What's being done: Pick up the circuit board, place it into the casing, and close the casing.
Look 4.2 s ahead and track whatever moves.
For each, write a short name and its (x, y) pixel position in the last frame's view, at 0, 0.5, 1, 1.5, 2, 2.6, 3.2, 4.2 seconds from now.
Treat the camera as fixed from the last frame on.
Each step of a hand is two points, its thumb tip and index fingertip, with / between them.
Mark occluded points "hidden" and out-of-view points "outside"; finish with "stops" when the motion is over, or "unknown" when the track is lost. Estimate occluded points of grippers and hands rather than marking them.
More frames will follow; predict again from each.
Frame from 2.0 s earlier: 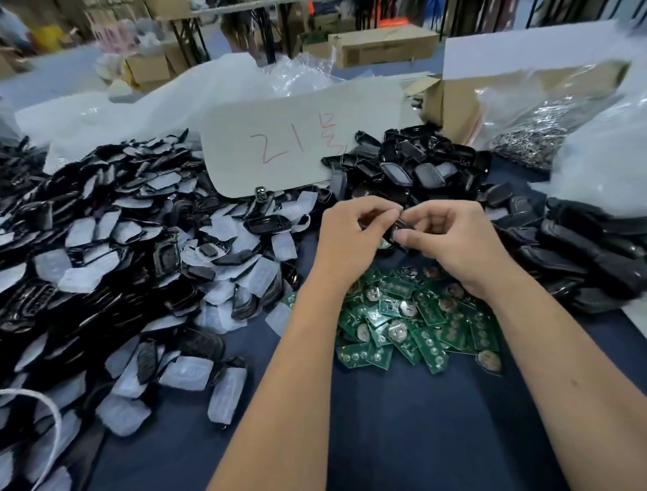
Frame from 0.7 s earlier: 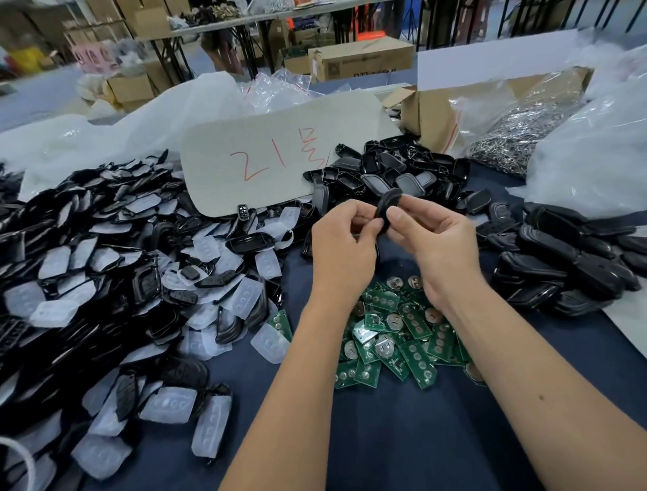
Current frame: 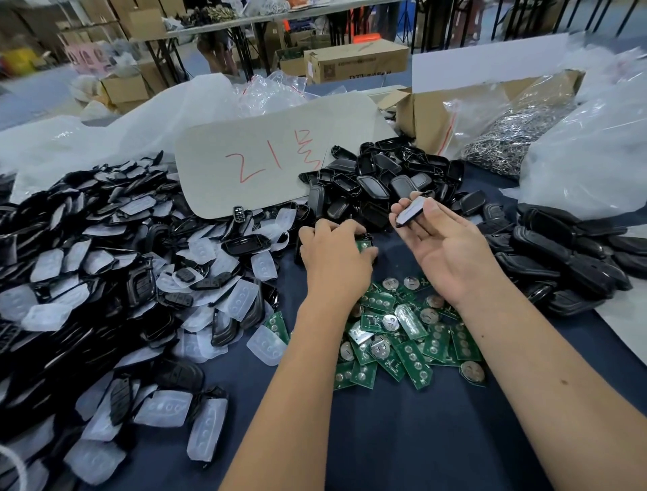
black key fob cover with button pad: (410, 211) (384, 225) (382, 229) (389, 219) (386, 229) (380, 229) (381, 236) (373, 228)
black casing half with circuit board: (363, 243) (351, 230) (357, 228) (379, 230) (384, 232) (379, 233) (380, 241) (373, 235)
left hand: (372, 243)/(364, 228) (352, 238)/(347, 215) (359, 233)/(350, 215) (382, 237)/(386, 224) (378, 241)/(384, 225) (379, 246)/(375, 233) (375, 258)/(371, 238) (391, 249)/(363, 220)
right hand: (424, 204)/(409, 199) (396, 220)/(380, 216) (390, 220)/(381, 219) (385, 215)/(390, 217) (397, 214)/(388, 201) (390, 224)/(383, 215) (376, 237)/(375, 230) (386, 223)/(392, 236)

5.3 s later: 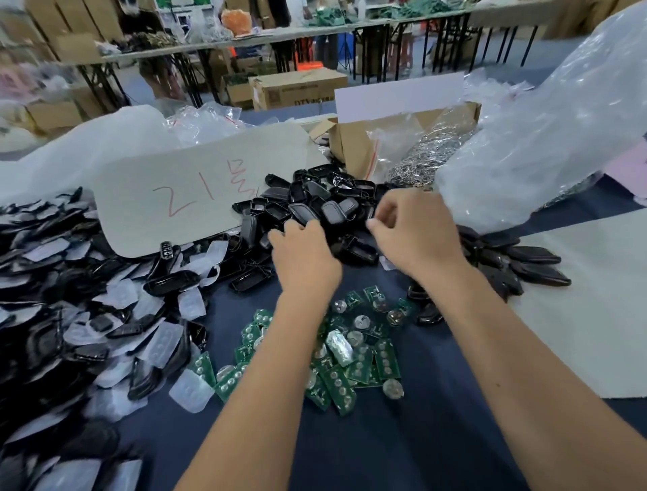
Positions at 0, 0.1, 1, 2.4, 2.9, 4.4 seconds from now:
black key fob casing half: hidden hidden (245, 274) (283, 277) (263, 261) (269, 257)
green circuit board: hidden hidden (284, 274) (288, 269) (266, 266) hidden
left hand: (327, 251)/(319, 237) (325, 260)/(314, 251) (233, 258)/(252, 257) (274, 276)/(268, 279) (259, 264)/(252, 262) (278, 261)/(277, 243)
right hand: (368, 219)/(375, 227) (337, 232)/(343, 239) (280, 270)/(277, 266) (282, 269)/(299, 267) (278, 266)/(280, 256) (308, 250)/(310, 238)

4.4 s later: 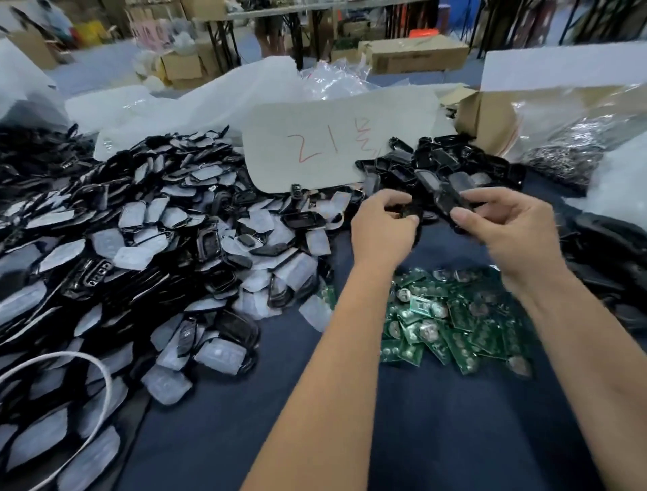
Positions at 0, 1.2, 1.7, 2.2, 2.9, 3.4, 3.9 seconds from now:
black key fob casing half: (409, 212) (419, 248) (419, 248) (421, 238) (423, 227) (412, 213) (419, 213)
green circuit board: hidden (418, 245) (418, 245) (420, 238) (421, 229) (411, 213) (419, 213)
black key fob cover with button pad: (454, 206) (445, 209) (447, 205) (458, 199) (474, 201) (446, 220) (446, 222)
left hand: (410, 218)/(413, 200) (429, 217)/(433, 214) (432, 213)/(438, 219) (438, 217)/(434, 222) (428, 231)/(417, 217) (411, 225)/(408, 213) (416, 226)/(417, 215)
right hand: (451, 212)/(459, 200) (455, 219)/(456, 197) (456, 215)/(463, 195) (453, 206)/(460, 196) (491, 197)/(473, 183) (455, 220)/(446, 206) (453, 221)/(446, 209)

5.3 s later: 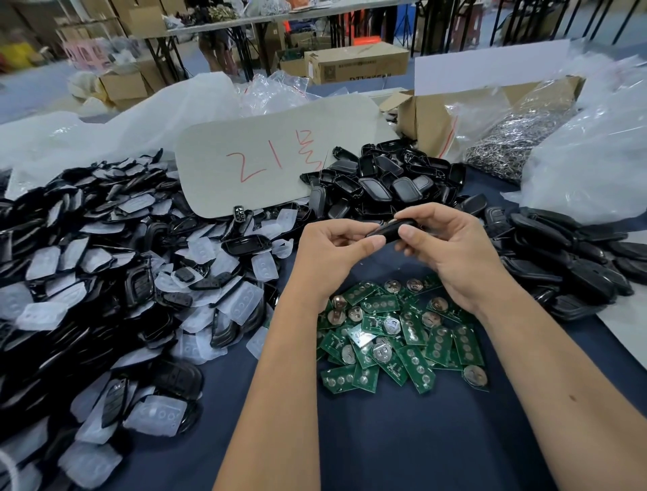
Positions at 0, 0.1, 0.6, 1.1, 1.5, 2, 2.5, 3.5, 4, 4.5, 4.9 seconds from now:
black key fob casing half: (391, 234) (391, 233) (395, 232) (386, 235) (390, 231) (384, 224) (381, 229) (384, 221) (384, 236) (389, 231) (383, 228)
black key fob cover with button pad: (391, 229) (391, 228) (395, 228) (386, 231) (390, 226) (384, 218) (381, 224) (383, 217) (384, 232) (389, 227) (383, 223)
left hand: (380, 243)/(377, 232) (381, 243)/(378, 231) (382, 241)/(378, 230) (383, 244)/(379, 234) (395, 242)/(384, 220) (382, 242)/(378, 218) (381, 246)/(376, 218) (377, 222)/(375, 208) (372, 246)/(374, 228) (392, 247)/(387, 220) (401, 242)/(388, 227)
right hand: (399, 231)/(396, 218) (402, 231)/(396, 217) (404, 230)/(402, 219) (386, 240)/(392, 222) (403, 217)/(400, 211) (399, 228)/(389, 205) (391, 234)/(385, 210) (400, 219)/(393, 205) (380, 245)/(386, 230) (393, 225)/(397, 206) (407, 207)/(395, 232)

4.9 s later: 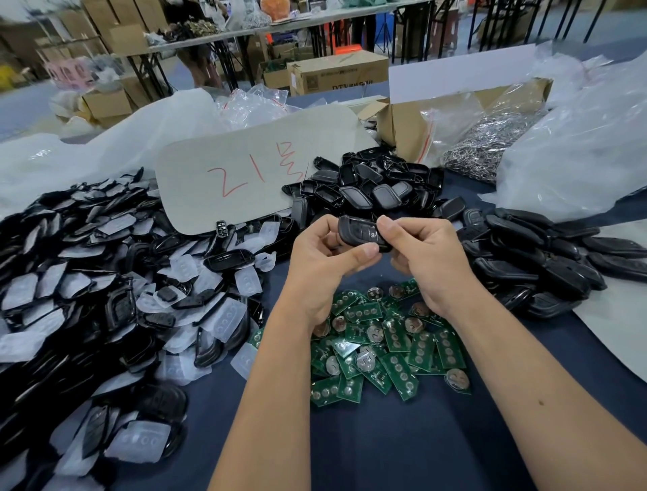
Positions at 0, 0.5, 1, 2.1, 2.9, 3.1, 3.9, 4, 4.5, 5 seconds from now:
black key fob casing half: (362, 237) (361, 239) (384, 224) (534, 220) stops
black key fob cover with button pad: (362, 232) (361, 233) (384, 219) (534, 214) stops
black key fob casing half: hidden hidden hidden (363, 234) (299, 261) (319, 256) (330, 263) (333, 264) (330, 253) (285, 251)
green circuit board: hidden hidden hidden hidden (335, 248) (337, 248) (338, 256) (337, 257) (333, 259) (291, 253)
left hand: (379, 250)/(365, 236) (375, 253)/(362, 238) (390, 235)/(364, 215) (353, 243)/(352, 232) (289, 238)/(283, 247) (305, 251)/(303, 250) (322, 253)/(318, 258) (330, 259)/(316, 258) (328, 259)/(315, 250) (287, 242)/(278, 232)
right hand: (383, 216)/(375, 240) (380, 223)/(373, 237) (401, 215)/(397, 216) (374, 228)/(374, 234) (343, 250)/(340, 252) (346, 245)/(342, 237) (345, 248)/(351, 244) (344, 248)/(356, 248) (345, 255)/(344, 248) (316, 250)/(330, 238)

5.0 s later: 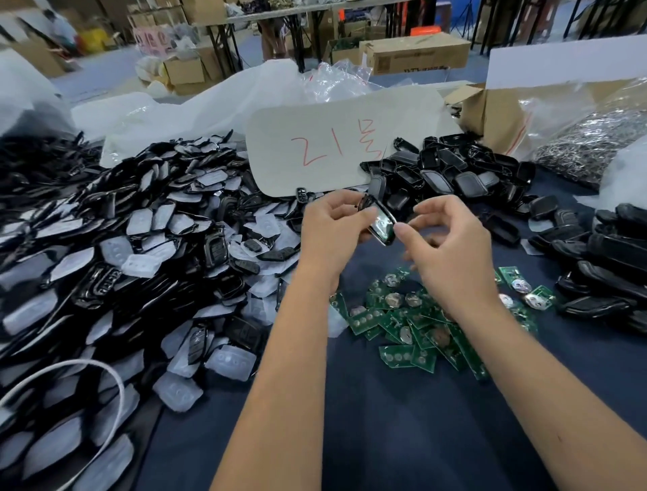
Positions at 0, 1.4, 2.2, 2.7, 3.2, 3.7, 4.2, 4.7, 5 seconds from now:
black key fob casing half: (377, 220) (240, 230) (422, 252) (422, 252) hidden hidden hidden hidden hidden
green circuit board: (381, 223) (243, 232) (422, 251) (422, 251) hidden hidden hidden hidden hidden
black key fob cover: hidden (238, 324) (473, 224) (423, 234) (439, 242) (452, 227) (452, 225) (448, 231) (442, 231)
translucent rubber button pad: hidden hidden (446, 215) (427, 223) (442, 236) (448, 228) (449, 231) (447, 237) (441, 235)
left hand: (371, 214)/(366, 202) (240, 217)/(238, 214) (402, 202)/(407, 213) (418, 243)/(423, 223) (427, 237)/(432, 231) (439, 236)/(442, 221) (458, 265)/(457, 204) (435, 226)/(442, 210) (430, 227)/(433, 210)
right hand: (400, 225)/(417, 215) (233, 338)/(255, 327) (460, 231)/(453, 216) (447, 219)/(461, 186) (452, 218)/(460, 213) (448, 220)/(463, 201) (449, 224)/(452, 209) (440, 231)/(446, 210) (439, 227)/(440, 220)

